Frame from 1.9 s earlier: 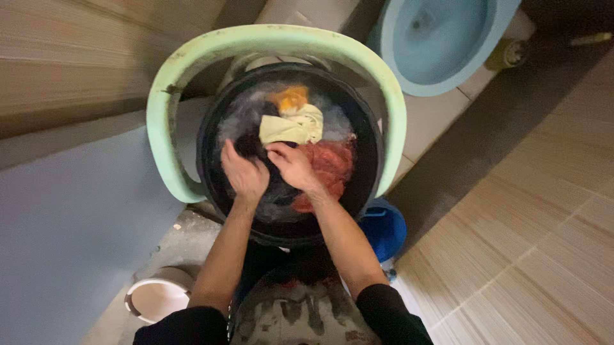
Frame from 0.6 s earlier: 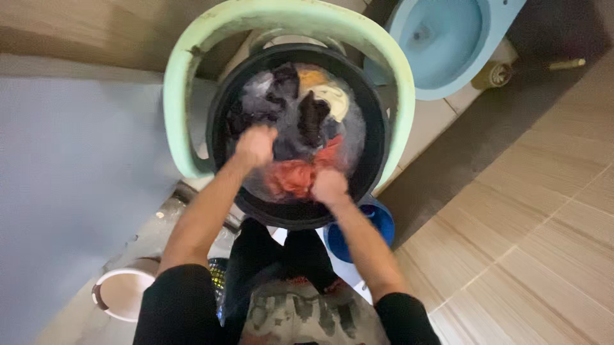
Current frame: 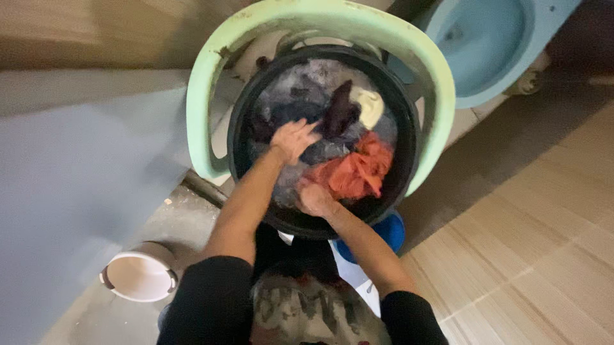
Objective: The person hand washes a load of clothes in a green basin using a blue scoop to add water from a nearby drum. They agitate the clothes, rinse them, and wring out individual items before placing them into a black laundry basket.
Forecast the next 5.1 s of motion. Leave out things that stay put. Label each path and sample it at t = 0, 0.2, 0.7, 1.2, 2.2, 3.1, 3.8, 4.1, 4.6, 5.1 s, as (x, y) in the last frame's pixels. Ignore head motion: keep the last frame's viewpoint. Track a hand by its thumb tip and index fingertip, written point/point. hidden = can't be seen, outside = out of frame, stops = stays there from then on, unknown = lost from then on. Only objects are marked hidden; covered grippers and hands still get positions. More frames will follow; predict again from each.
coral red garment: (353, 172) (357, 178) (388, 152) stops
bright green cloth: hidden (295, 196) (305, 192) (336, 164) hidden (365, 134) stops
white garment with pink patch: hidden hidden hidden hidden (308, 179) (313, 176) (342, 182) (317, 145) (322, 141) (320, 133)
left hand: (294, 159)/(317, 137) (309, 151)/(323, 127) (308, 178)/(312, 156) (305, 158)/(307, 150) (311, 151)/(310, 121) (305, 172)/(304, 162) (306, 158)/(314, 142) (321, 145)/(319, 114) (313, 140)/(307, 125) (344, 152)/(339, 137)
right hand: (297, 198)/(299, 187) (308, 180)/(312, 173) (322, 199)/(321, 194) (362, 185)/(353, 161) (338, 137)/(354, 128) (313, 180)/(317, 173) (392, 164)/(396, 152) (318, 162)/(350, 130) (321, 142)/(336, 120) (318, 149)/(313, 141)

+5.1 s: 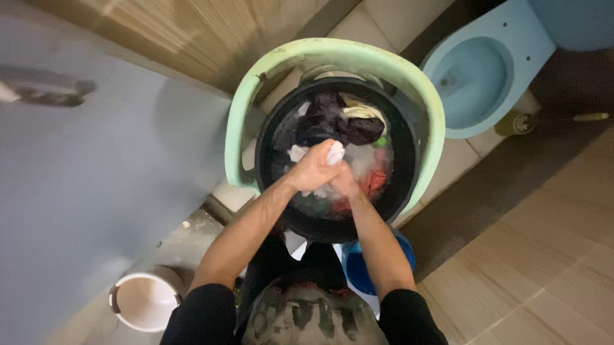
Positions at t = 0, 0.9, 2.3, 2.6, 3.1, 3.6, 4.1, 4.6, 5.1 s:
white garment with pink patch: (324, 153) (329, 159) (399, 96) (364, 112) (334, 103) (323, 120) (322, 116) (335, 157) (333, 118)
left hand: (344, 165)/(340, 153) (316, 156)/(313, 151) (363, 136)/(360, 123) (334, 81)/(344, 86) (298, 98)/(307, 87) (334, 122)/(335, 113) (308, 105)/(298, 96) (331, 136)/(334, 129) (319, 120)/(318, 117)
right hand: (322, 170)/(318, 163) (335, 159)/(351, 139) (435, 126)/(489, 90) (406, 152)/(424, 126) (358, 129)/(367, 93) (331, 87)/(331, 73) (305, 135)/(298, 129) (346, 177)/(312, 172) (332, 138)/(344, 112)

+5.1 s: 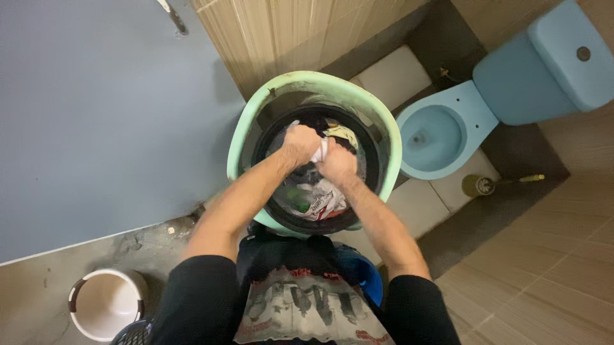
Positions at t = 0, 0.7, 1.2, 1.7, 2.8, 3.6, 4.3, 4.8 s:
white garment with pink patch: (319, 149) (310, 163) (312, 144) (327, 138) (196, 314) stops
white cloth with red trim: (325, 200) (325, 200) (325, 200) (325, 200) (325, 200) (325, 200) (370, 186) (393, 170)
left hand: (309, 147)/(308, 145) (297, 137)/(322, 122) (310, 117)/(305, 118) (309, 117)/(305, 117) outside (314, 191)/(304, 179) (347, 194)/(353, 180) (320, 174)/(318, 175)
right hand: (318, 161)/(329, 143) (324, 186)/(294, 169) (297, 155)/(315, 141) (294, 160)/(304, 136) outside/(229, 325) (354, 195)/(356, 185) (352, 190)/(356, 172) (400, 199)/(397, 185)

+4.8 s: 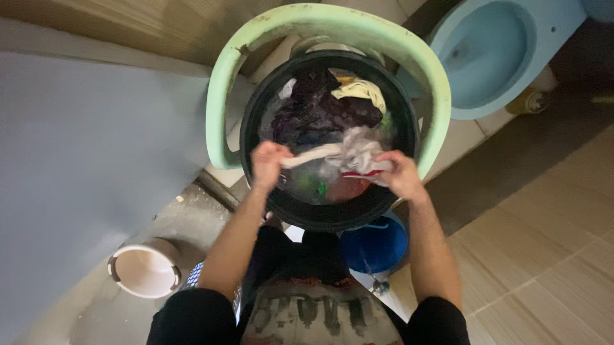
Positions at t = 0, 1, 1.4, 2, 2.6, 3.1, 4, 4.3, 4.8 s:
small white cloth: (321, 153) (336, 143) (317, 160) (327, 177) (348, 111) (303, 133) (310, 129) (320, 146) (329, 155)
white cloth with red trim: (363, 161) hidden hidden (342, 186) stops
left hand: (284, 153)/(281, 155) (331, 157)/(328, 151) (308, 151)/(300, 143) (322, 184)/(301, 124) (294, 106)/(310, 84) (278, 84)/(290, 95) (311, 78)/(311, 79) (332, 153)/(315, 106) (328, 145)/(322, 141)
right hand: (381, 177)/(378, 160) (341, 142)/(343, 137) (334, 159)/(339, 146) (302, 155)/(326, 155) (428, 67)/(413, 65) (318, 103)/(305, 108) (316, 78)/(294, 84) (316, 155)/(302, 133) (321, 157)/(319, 150)

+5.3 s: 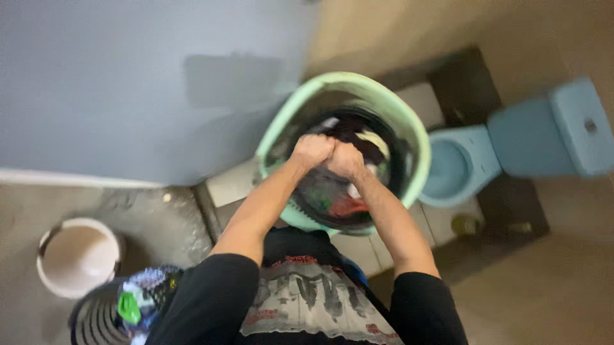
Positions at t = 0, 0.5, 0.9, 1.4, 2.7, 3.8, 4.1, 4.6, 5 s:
small white cloth: (331, 153) (177, 261) outside stops
white cloth with red trim: (354, 191) (354, 191) (354, 191) (354, 191) (369, 199) (381, 135) (359, 157) (370, 174) (357, 173)
left hand: (326, 147)/(325, 147) (186, 276)/(165, 267) (184, 315)/(163, 327) (269, 220)/(259, 201) (333, 187)/(334, 186) (378, 119)/(377, 116) (358, 133)/(351, 140) (354, 171)/(373, 165) (355, 170)/(353, 165)
right hand: (323, 162)/(331, 149) (169, 266)/(172, 253) (187, 317)/(176, 293) (309, 207)/(314, 197) (354, 210)/(355, 207) (372, 154)/(355, 151) (374, 151)/(348, 140) (360, 186)/(352, 173) (346, 186)/(345, 181)

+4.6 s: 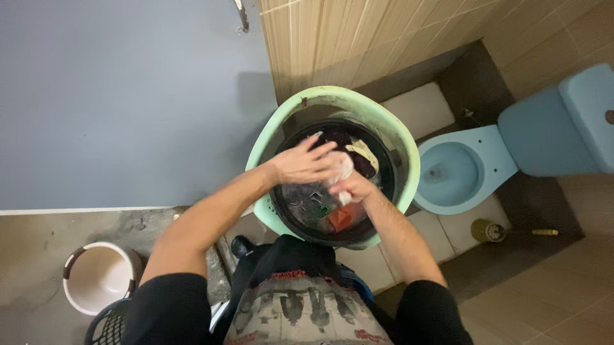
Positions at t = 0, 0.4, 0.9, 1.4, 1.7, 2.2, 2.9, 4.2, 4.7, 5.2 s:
coral red garment: (342, 217) (342, 217) (342, 217) (342, 217) (342, 217) (342, 217) (342, 217) (376, 224) (349, 228) (380, 209)
white cloth with red trim: (342, 177) (332, 177) (326, 168) (262, 218) (198, 328) outside outside hidden hidden hidden
left hand: (320, 178)/(337, 170) (328, 175)/(327, 169) (317, 170)/(317, 165) (236, 224)/(235, 210) outside outside (285, 236)/(285, 230) (344, 243)/(343, 214) (332, 232)/(342, 212) (351, 227)/(364, 217)
right hand: (335, 191)/(326, 177) (323, 191)/(322, 186) (324, 168)/(330, 159) (253, 223)/(251, 214) outside/(172, 333) (161, 329)/(172, 298) (377, 222)/(380, 220) (374, 237)/(396, 219) (349, 238)/(347, 216) (355, 237)/(358, 205)

